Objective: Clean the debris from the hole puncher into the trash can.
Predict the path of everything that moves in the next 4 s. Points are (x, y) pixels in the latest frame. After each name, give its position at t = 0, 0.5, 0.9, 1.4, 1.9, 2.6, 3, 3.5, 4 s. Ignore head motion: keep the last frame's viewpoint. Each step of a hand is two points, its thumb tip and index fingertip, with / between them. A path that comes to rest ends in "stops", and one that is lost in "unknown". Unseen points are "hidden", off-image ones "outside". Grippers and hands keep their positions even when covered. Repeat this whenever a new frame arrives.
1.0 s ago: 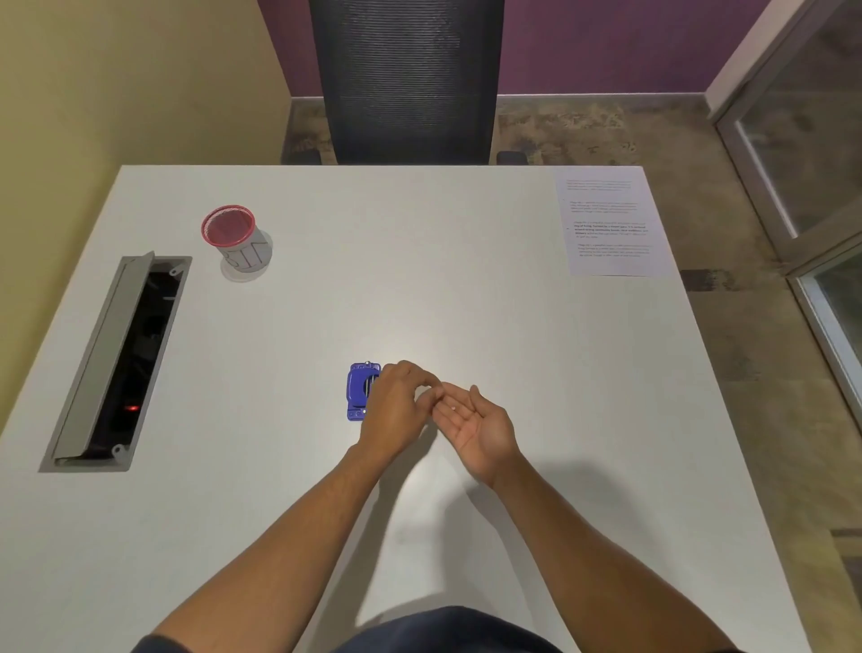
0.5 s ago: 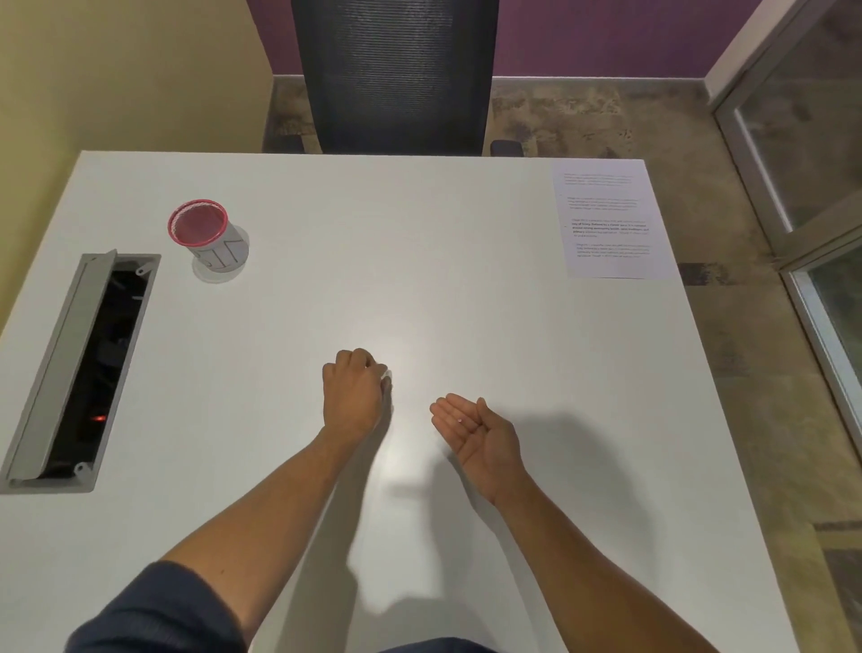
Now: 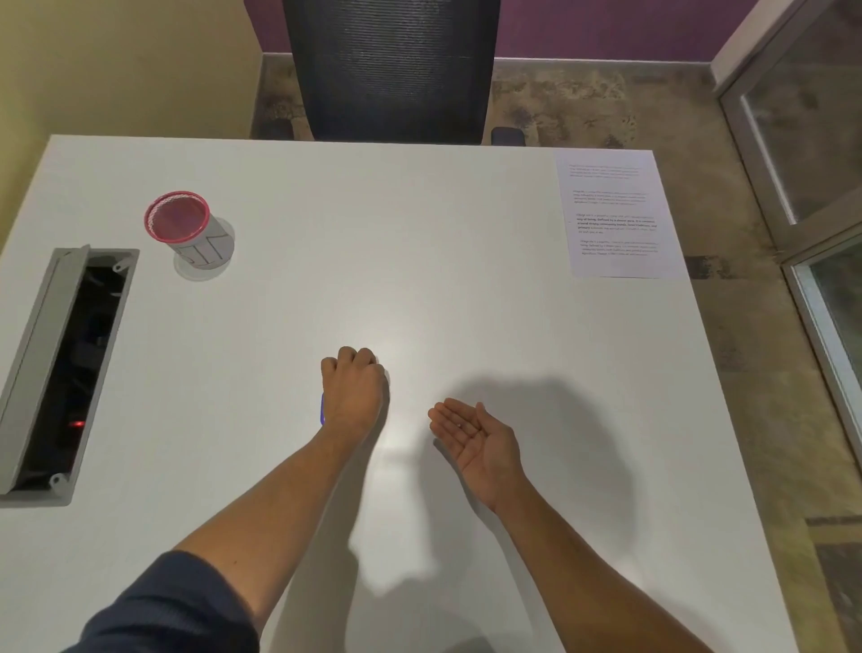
blue hole puncher: (325, 409) (325, 409) (325, 409) (325, 409) (325, 409) (343, 410) (297, 390) (215, 342) (210, 318)
small white paper punch scraps: (459, 431) (460, 432) (458, 432) (458, 429) (454, 432) (435, 427) (398, 404) (309, 314) (209, 199)
left hand: (367, 380)/(376, 386) (366, 393)/(373, 395) (373, 373)/(378, 373) (440, 404)/(433, 410) (404, 400)/(411, 401) (330, 409)/(327, 402) (281, 388)/(285, 381) (198, 340)/(202, 327) (190, 316)/(198, 308)
right hand: (472, 404)/(440, 408) (470, 409)/(440, 412) (469, 409)/(438, 412) (468, 407)/(439, 406) (463, 412)/(431, 414) (444, 404)/(413, 409) (404, 383)/(374, 389) (316, 294)/(287, 300) (197, 166)/(188, 186)

